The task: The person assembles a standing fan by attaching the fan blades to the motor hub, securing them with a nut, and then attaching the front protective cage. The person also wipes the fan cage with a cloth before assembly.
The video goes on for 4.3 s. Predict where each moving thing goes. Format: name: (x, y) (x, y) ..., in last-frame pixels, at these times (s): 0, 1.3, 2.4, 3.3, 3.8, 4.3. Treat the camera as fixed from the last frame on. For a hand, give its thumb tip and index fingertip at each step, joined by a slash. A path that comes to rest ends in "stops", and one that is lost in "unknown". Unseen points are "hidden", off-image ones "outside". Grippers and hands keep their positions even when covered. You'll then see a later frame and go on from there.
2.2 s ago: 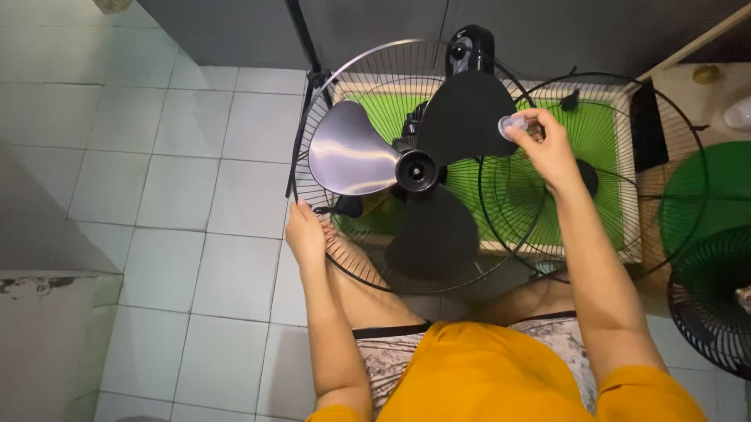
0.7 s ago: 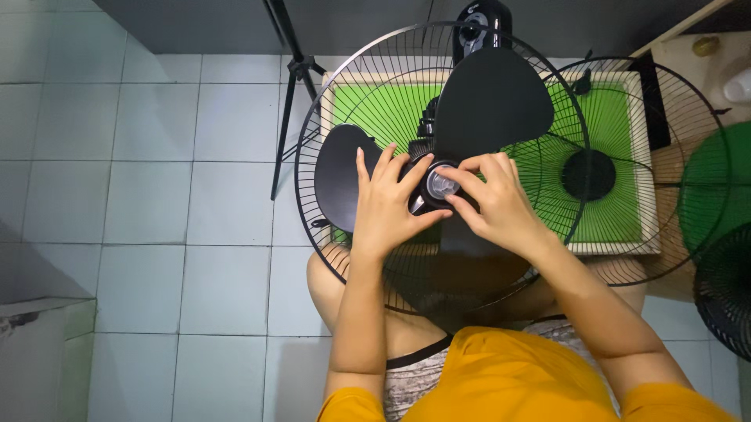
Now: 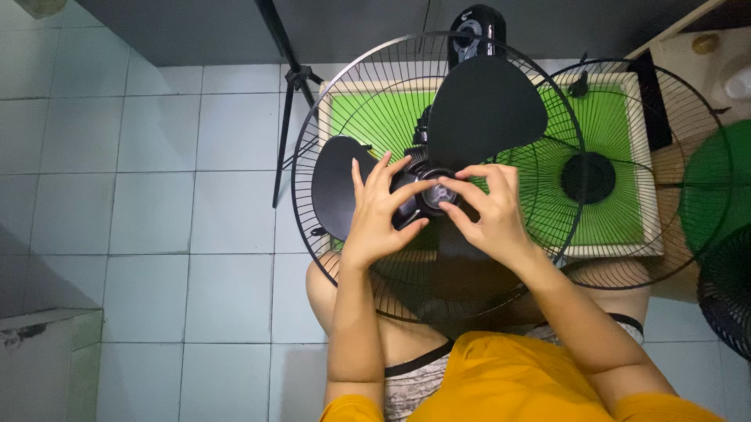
clear plastic blade nut: (439, 195) (440, 195) (443, 197) (442, 195) (445, 201) (451, 216)
left hand: (427, 226)/(430, 185) (430, 235)/(431, 190) (430, 229)/(431, 193) (426, 223)/(424, 181) (429, 223)/(425, 182) (430, 227)/(429, 211)
right hand: (444, 204)/(446, 180) (463, 206)/(456, 184) (443, 214)/(448, 185) (435, 207)/(450, 186) (443, 211)/(458, 186) (446, 230)/(472, 205)

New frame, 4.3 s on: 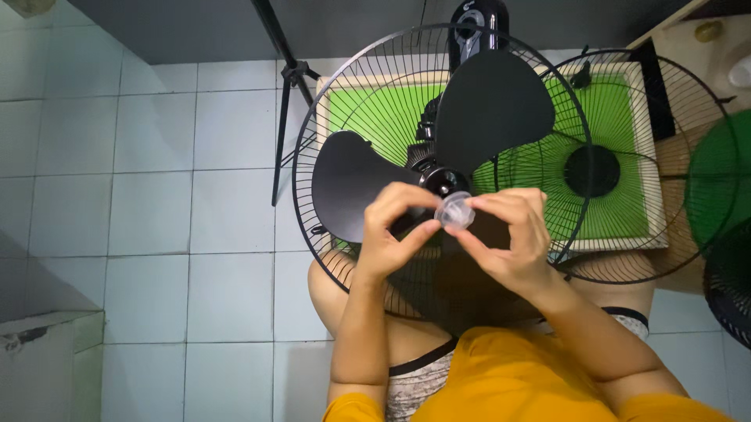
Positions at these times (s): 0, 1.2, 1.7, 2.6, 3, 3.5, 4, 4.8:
clear plastic blade nut: (455, 211) (466, 232) (462, 243) (466, 230) (465, 223) (461, 193) (453, 197) (443, 192)
left hand: (435, 223)/(432, 206) (447, 226)/(452, 226) (443, 232)/(447, 224) (446, 240)/(448, 218) (450, 237)/(451, 202) (447, 201)/(444, 204) (446, 219)/(429, 167) (452, 215)/(430, 168)
right hand: (451, 225)/(478, 200) (484, 239)/(487, 238) (479, 249)/(484, 236) (470, 242)/(469, 235) (470, 241)/(475, 223) (483, 208)/(499, 182) (459, 213)/(461, 190) (457, 203)/(461, 178)

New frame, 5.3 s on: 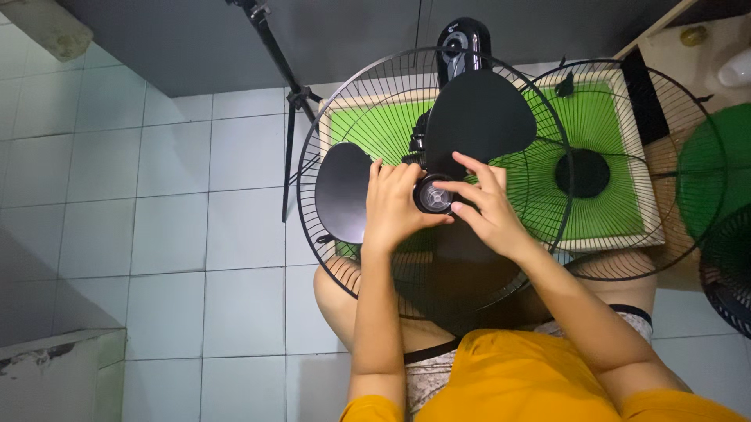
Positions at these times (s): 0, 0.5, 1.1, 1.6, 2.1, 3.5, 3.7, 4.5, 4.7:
left hand: (449, 219)/(422, 178) (442, 216)/(421, 177) (439, 214)/(421, 176) (438, 214)/(421, 177) (422, 197)/(421, 175) stops
right hand: (454, 209)/(440, 188) (464, 202)/(454, 190) (462, 205)/(452, 180) (463, 205)/(450, 180) (462, 213)/(446, 179) (453, 203)/(452, 179) (443, 217)/(438, 184) (439, 218)/(443, 191) (438, 213)/(452, 186)

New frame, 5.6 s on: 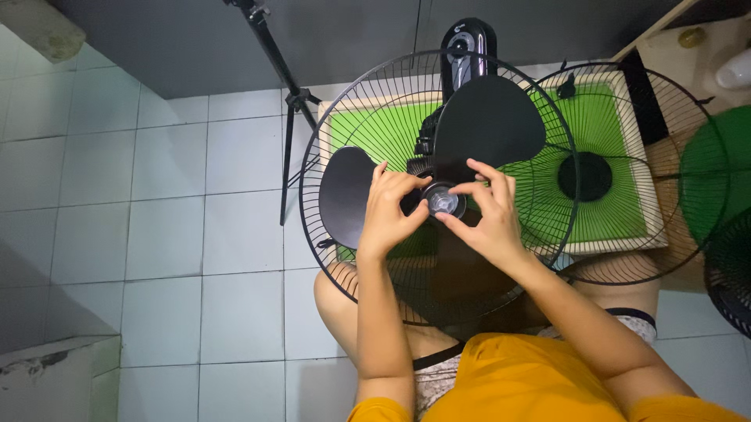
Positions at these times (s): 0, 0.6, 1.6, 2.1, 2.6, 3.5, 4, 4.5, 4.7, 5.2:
right hand: (442, 216)/(453, 191) (440, 218)/(454, 192) (443, 219)/(436, 195) (435, 218)/(441, 194) (437, 219)/(439, 193) (434, 215)/(444, 196) (437, 217)/(438, 195) (438, 218)/(433, 198) (438, 220)/(432, 198) (440, 220)/(442, 198)

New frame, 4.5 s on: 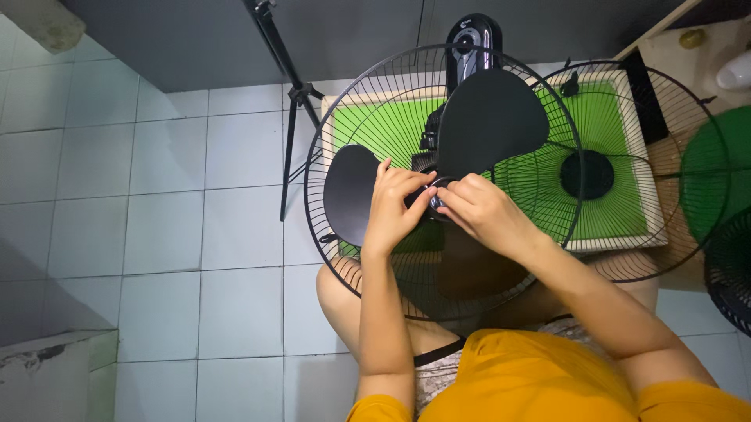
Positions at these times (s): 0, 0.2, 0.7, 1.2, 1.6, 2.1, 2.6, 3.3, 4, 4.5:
black wire front fan cage: (587, 175) (587, 175) (587, 175) (587, 175) (587, 175) (587, 175) (587, 175) (587, 175) (587, 175) (569, 176)
left hand: (434, 190)/(434, 176) (434, 190)/(434, 177) (434, 193)/(433, 178) (443, 194)/(434, 168) (453, 203)/(445, 185) (447, 206)/(441, 187) (440, 216)/(432, 169) (474, 218)/(451, 167) (553, 254)/(560, 225) (549, 256)/(555, 231)
right hand: (443, 211)/(439, 192) (443, 213)/(438, 191) (445, 213)/(447, 191) (459, 208)/(463, 181) (485, 201)/(496, 173) (482, 213)/(488, 188) (442, 204)/(450, 183) (554, 195)/(567, 180) (591, 250)/(635, 245) (597, 245)/(615, 252)

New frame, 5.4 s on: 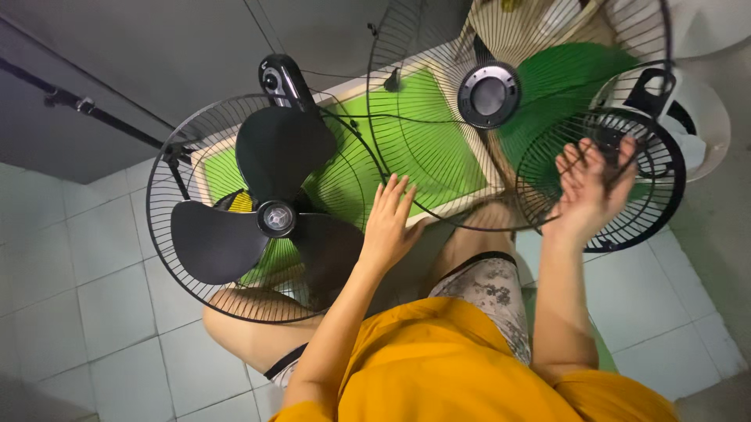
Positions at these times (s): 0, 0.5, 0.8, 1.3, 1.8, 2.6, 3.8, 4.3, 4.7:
black wire front fan cage: (489, 96) (542, 95) (512, 111) (462, 148) (449, 138) (428, 144) (426, 149) (488, 130) (500, 149)
left hand: (425, 218)/(415, 187) (430, 202)/(420, 174) (420, 186)/(384, 160) (350, 182)/(364, 159) (336, 193)/(350, 179) (314, 203)/(328, 180) (464, 235)/(459, 183) (429, 189)/(400, 163) (399, 165)/(381, 144)
right hand: (595, 161)/(626, 142) (665, 171)/(698, 150) (643, 164)/(648, 144) (595, 168)/(596, 145) (619, 147)/(622, 126) (558, 153)/(587, 123) (615, 155)/(594, 168) (697, 180)/(667, 189) (723, 172)/(702, 186)

